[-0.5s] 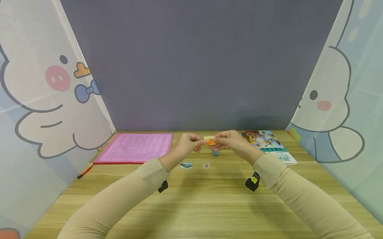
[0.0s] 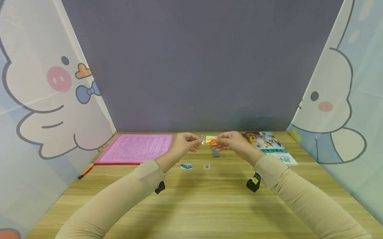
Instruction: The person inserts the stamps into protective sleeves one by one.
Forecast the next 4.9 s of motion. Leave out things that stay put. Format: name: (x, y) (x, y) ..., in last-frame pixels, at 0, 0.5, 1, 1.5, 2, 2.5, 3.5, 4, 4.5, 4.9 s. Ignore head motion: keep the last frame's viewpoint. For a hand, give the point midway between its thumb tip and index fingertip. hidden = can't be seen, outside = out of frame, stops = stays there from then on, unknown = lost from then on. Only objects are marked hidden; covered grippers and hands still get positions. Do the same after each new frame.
yellow and orange stamp: (211, 140) (211, 140) (211, 141) (210, 142) (208, 141) (208, 140) (214, 140) (218, 143) (222, 148) (225, 154)
clear plastic stamp sleeve: (205, 140) (206, 140) (208, 141) (207, 141) (207, 141) (208, 140) (214, 140) (218, 143) (222, 148) (225, 154)
left hand: (202, 143) (203, 143) (204, 144) (203, 144) (203, 144) (202, 143) (209, 143) (213, 145) (218, 151) (222, 157)
right hand: (214, 142) (213, 141) (213, 141) (212, 142) (211, 142) (213, 138) (220, 141) (223, 143) (228, 147) (231, 154)

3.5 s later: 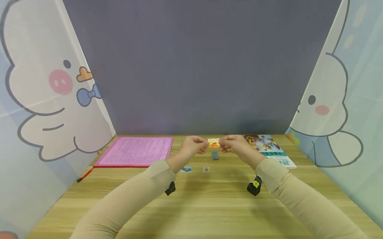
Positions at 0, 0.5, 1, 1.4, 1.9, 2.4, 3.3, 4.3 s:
yellow and orange stamp: (214, 143) (217, 145) (221, 151) (225, 156) (226, 164) (228, 167) (227, 168) hidden
clear plastic stamp sleeve: (214, 143) (217, 145) (221, 150) (225, 156) (226, 163) (228, 167) (227, 168) hidden
left hand: (209, 145) (213, 147) (217, 153) (221, 160) (221, 165) stops
right hand: (219, 143) (222, 146) (227, 150) (231, 156) (231, 165) (232, 169) (231, 170) unknown

